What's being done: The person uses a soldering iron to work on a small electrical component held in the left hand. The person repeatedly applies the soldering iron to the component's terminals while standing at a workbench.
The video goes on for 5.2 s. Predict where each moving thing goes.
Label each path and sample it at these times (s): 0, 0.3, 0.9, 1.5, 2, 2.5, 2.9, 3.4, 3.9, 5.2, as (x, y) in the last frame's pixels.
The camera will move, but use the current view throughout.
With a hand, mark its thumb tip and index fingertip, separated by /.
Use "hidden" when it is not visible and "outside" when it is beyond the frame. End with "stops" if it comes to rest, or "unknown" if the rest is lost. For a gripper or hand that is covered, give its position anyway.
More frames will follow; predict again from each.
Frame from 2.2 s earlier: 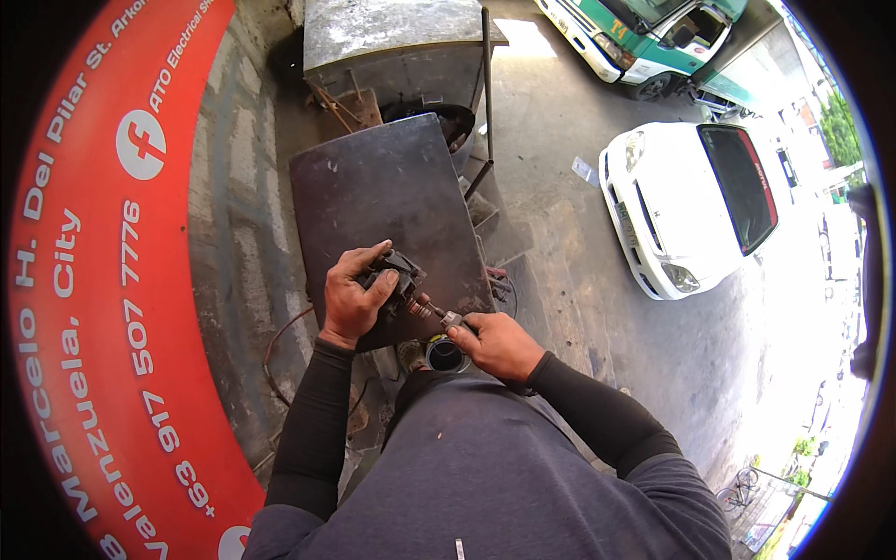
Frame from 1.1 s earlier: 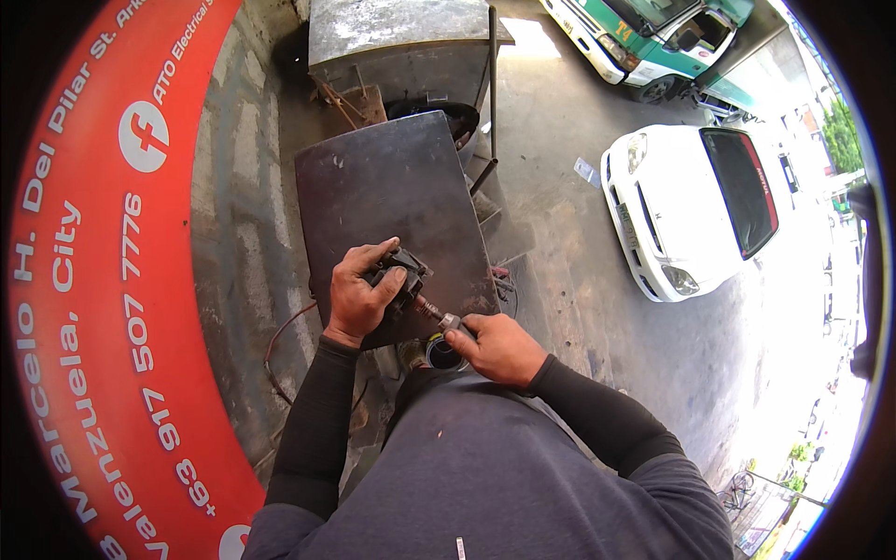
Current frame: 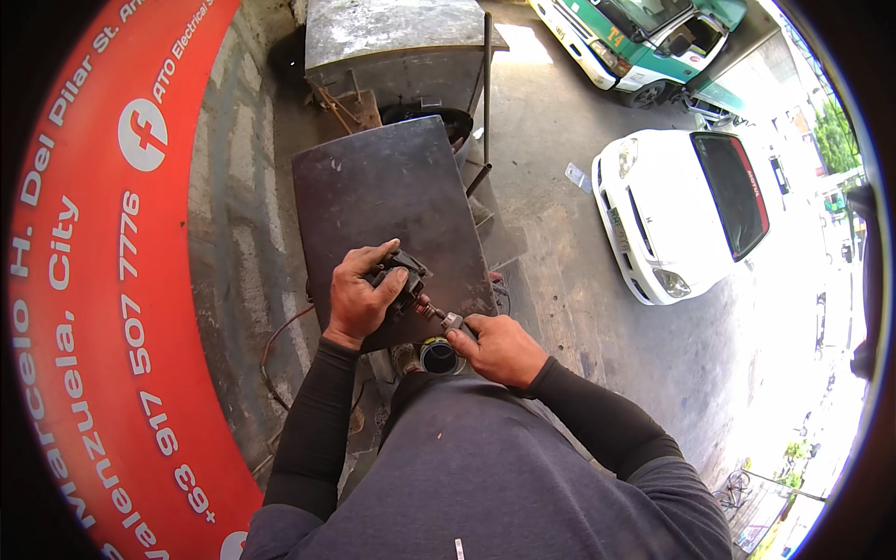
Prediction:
left hand: (402, 273)/(394, 242) (401, 272)/(395, 241) (402, 272)/(394, 242) (400, 273)/(393, 242) (389, 273)/(374, 258) (388, 272)/(379, 245) (399, 270)/(388, 253) (407, 266)/(393, 252) stops
right hand: (447, 334)/(471, 343) (445, 337)/(469, 346) (447, 332)/(471, 341) (445, 334)/(469, 345) (467, 337)/(478, 343) (465, 341)/(476, 344) (455, 341)/(473, 348) (453, 343)/(475, 353) stops

